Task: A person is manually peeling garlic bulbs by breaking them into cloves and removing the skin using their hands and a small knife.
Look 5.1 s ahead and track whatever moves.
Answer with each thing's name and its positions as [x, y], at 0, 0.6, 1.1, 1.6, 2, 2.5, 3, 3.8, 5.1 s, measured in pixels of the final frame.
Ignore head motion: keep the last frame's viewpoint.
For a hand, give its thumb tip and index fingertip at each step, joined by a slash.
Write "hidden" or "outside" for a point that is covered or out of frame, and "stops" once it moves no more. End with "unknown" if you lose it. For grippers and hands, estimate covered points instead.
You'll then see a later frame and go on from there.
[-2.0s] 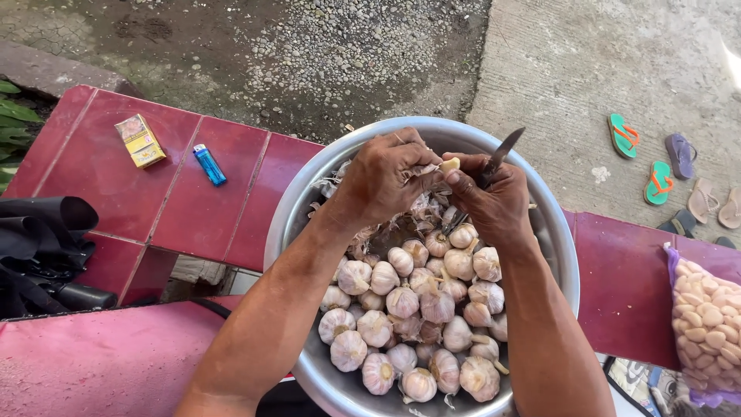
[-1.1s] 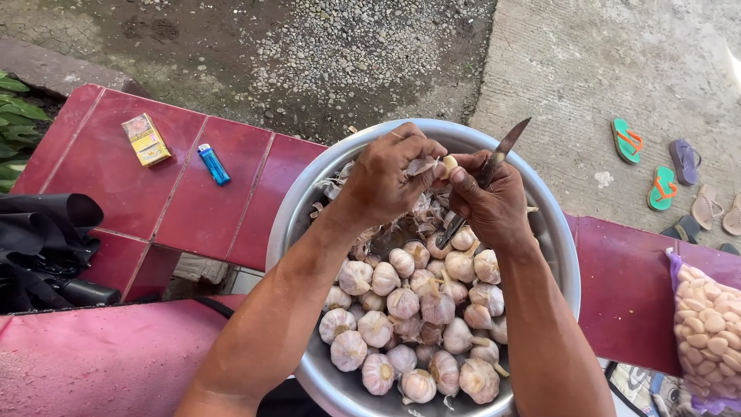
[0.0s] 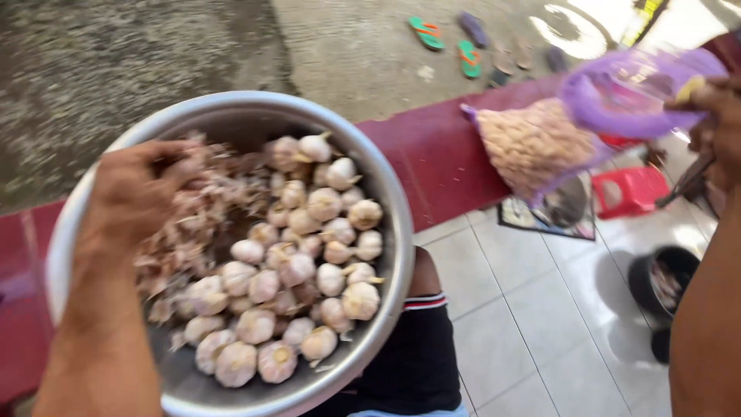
small knife: [700, 171] [464, 167] [242, 163] [250, 157] [245, 154] [246, 153] [239, 148] [243, 145] [252, 138]
pale garlic clove: [183, 163] [203, 166] [180, 141] [188, 142] [187, 145] [190, 145] [186, 143] [193, 137] [193, 131]
left hand: [202, 159]/[200, 150] [206, 162]/[203, 158] [171, 148]/[173, 153] [180, 156]/[184, 161] [169, 145]/[181, 154] [152, 146]/[164, 139] [164, 131]/[179, 143] [173, 132]/[187, 141] [171, 139]/[187, 140]
right hand: [689, 93]/[697, 90] [367, 138]/[365, 130] [203, 152]/[204, 148] [211, 149]/[213, 145] [201, 154]/[205, 145] [207, 147]/[205, 146] [194, 143]/[191, 142] [198, 137]/[193, 124] [203, 133]/[204, 129]

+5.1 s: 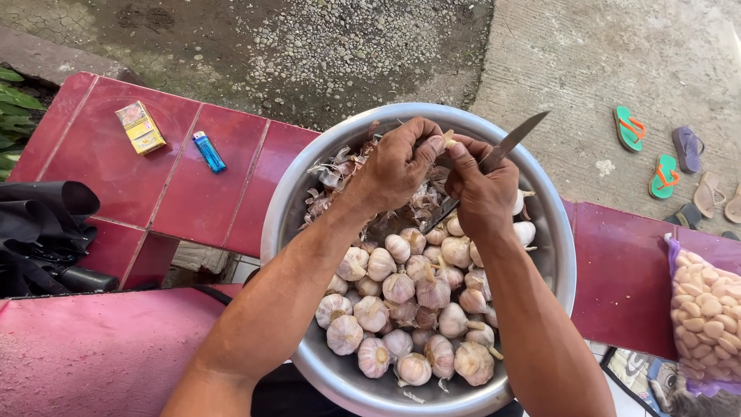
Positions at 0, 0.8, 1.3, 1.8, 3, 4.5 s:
small knife: [486, 169] outside hidden hidden outside [501, 187]
pale garlic clove: [448, 140] [723, 221] hidden hidden hidden hidden
white garlic bulb: [397, 248] [397, 248] [397, 248] hidden hidden [457, 156]
left hand: [433, 139]/[441, 146] [392, 135]/[397, 109] [389, 137]/[394, 122] [453, 286]/[456, 267] [411, 238]/[441, 234] [461, 180]/[463, 143]
right hand: [451, 145]/[451, 140] [738, 230]/[735, 216] outside outside outside [471, 168]/[470, 156]

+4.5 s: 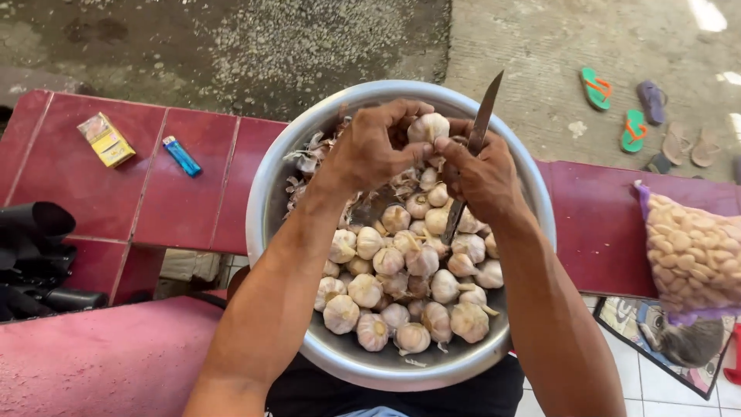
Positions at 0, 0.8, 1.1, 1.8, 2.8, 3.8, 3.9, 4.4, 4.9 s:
small knife: [472, 153] [454, 139] [452, 145] [456, 133] [457, 141] [463, 145] [464, 143] [479, 141] [473, 143]
white garlic bulb: [428, 130] [415, 131] [419, 139] [416, 136] [424, 140] [431, 133] [430, 133] [453, 130] [440, 125]
left hand: [433, 150]/[431, 114] [419, 135]/[415, 125] [426, 137]/[423, 134] [417, 135]/[431, 124] [409, 125]/[420, 124] [420, 127]/[419, 136] [421, 127]/[421, 132] [391, 95]/[404, 99] [445, 134]/[439, 115]
right hand: [441, 138]/[439, 128] [423, 129]/[416, 126] [427, 136]/[427, 135] [430, 128]/[433, 139] [434, 127]/[419, 131] [446, 127]/[432, 121] [444, 127]/[429, 120] [479, 112]/[443, 114] [451, 122]/[442, 111]

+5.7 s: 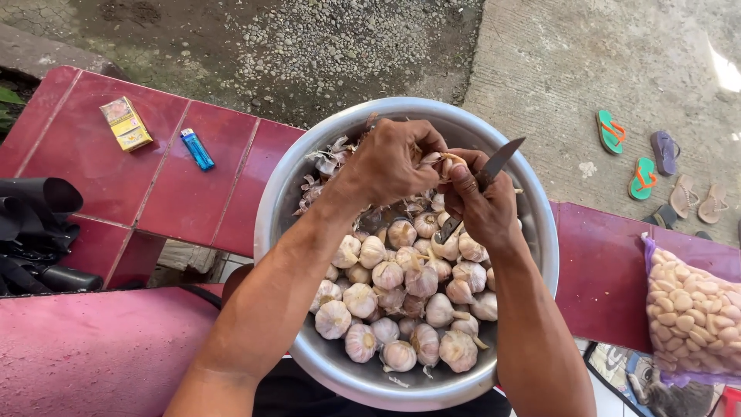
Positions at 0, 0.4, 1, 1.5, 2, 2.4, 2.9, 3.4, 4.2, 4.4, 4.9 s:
small knife: [479, 185] [484, 185] [491, 182] [498, 288] [481, 214] [465, 148] [429, 148] [509, 154] [499, 156] stops
white garlic bulb: [442, 166] [443, 163] [453, 164] [452, 266] [427, 320] [414, 317] stops
pinkish garlic clove: hidden hidden [436, 146] [436, 149] [440, 183] [418, 133] [419, 129] [478, 127] [466, 132] [463, 132] [470, 129]
left hand: [430, 168]/[440, 163] [428, 159]/[446, 148] [434, 148]/[442, 152] [436, 153]/[443, 151] [443, 178]/[450, 177] [420, 136]/[421, 110] [413, 127]/[420, 111] [401, 285]/[431, 270] [396, 334]/[411, 320] [390, 279]/[388, 261] [373, 221]/[378, 242]
right hand: [457, 164]/[446, 157] [474, 159]/[448, 154] [480, 156]/[460, 149] [472, 266]/[464, 259] [438, 309]/[441, 307] [483, 128]/[447, 107] [433, 156]/[428, 118] [483, 132]/[482, 121] [472, 135]/[471, 140] [468, 132]/[470, 142] [470, 131]/[472, 124]

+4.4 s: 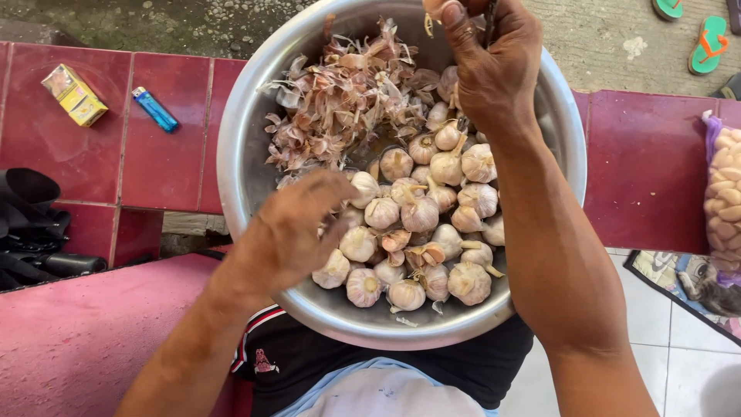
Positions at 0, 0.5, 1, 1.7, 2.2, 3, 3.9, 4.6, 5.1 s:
small knife: [486, 35] [490, 34] [495, 27] [494, 26] [503, 18] [509, 19] [510, 15] [479, 31] [424, 35]
pinkish garlic clove: [438, 7] outside outside outside outside outside outside [419, 18] [381, 3]
left hand: [364, 216]/[363, 195] [355, 152]/[364, 175] [371, 160]/[385, 152] [427, 105]/[423, 117] [420, 7]/outside [371, 139]/[360, 154] [375, 104]/[386, 98] [426, 24]/outside [382, 29]/outside
right hand: [443, 5]/[449, 21] outside outside outside [440, 8]/[454, 14] outside outside [423, 22]/[424, 26] [445, 33]/outside

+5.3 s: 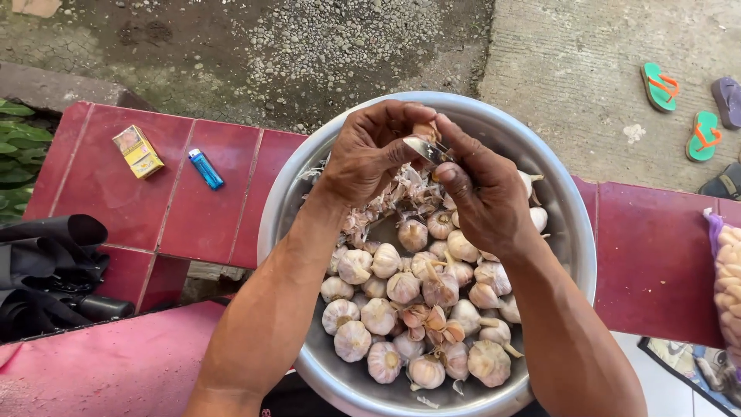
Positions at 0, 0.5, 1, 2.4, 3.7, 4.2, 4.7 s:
small knife: [438, 156] [433, 160] [438, 161] [445, 155] [481, 159] [474, 167] [481, 165]
pinkish garlic clove: [424, 132] [419, 132] [426, 138] [436, 150] [436, 138] [424, 149] [422, 153]
left hand: [426, 142]/[431, 113] [417, 139]/[422, 117] [428, 148]/[428, 122] [435, 160]/[433, 133] [436, 141]/[437, 129] [427, 143]/[434, 134] [409, 138]/[420, 149]
right hand: [438, 165]/[436, 112] [436, 177]/[432, 133] [441, 177]/[439, 140] [456, 163]/[453, 149] [436, 145]/[437, 143] [442, 151]/[435, 152] [445, 155]/[441, 140]

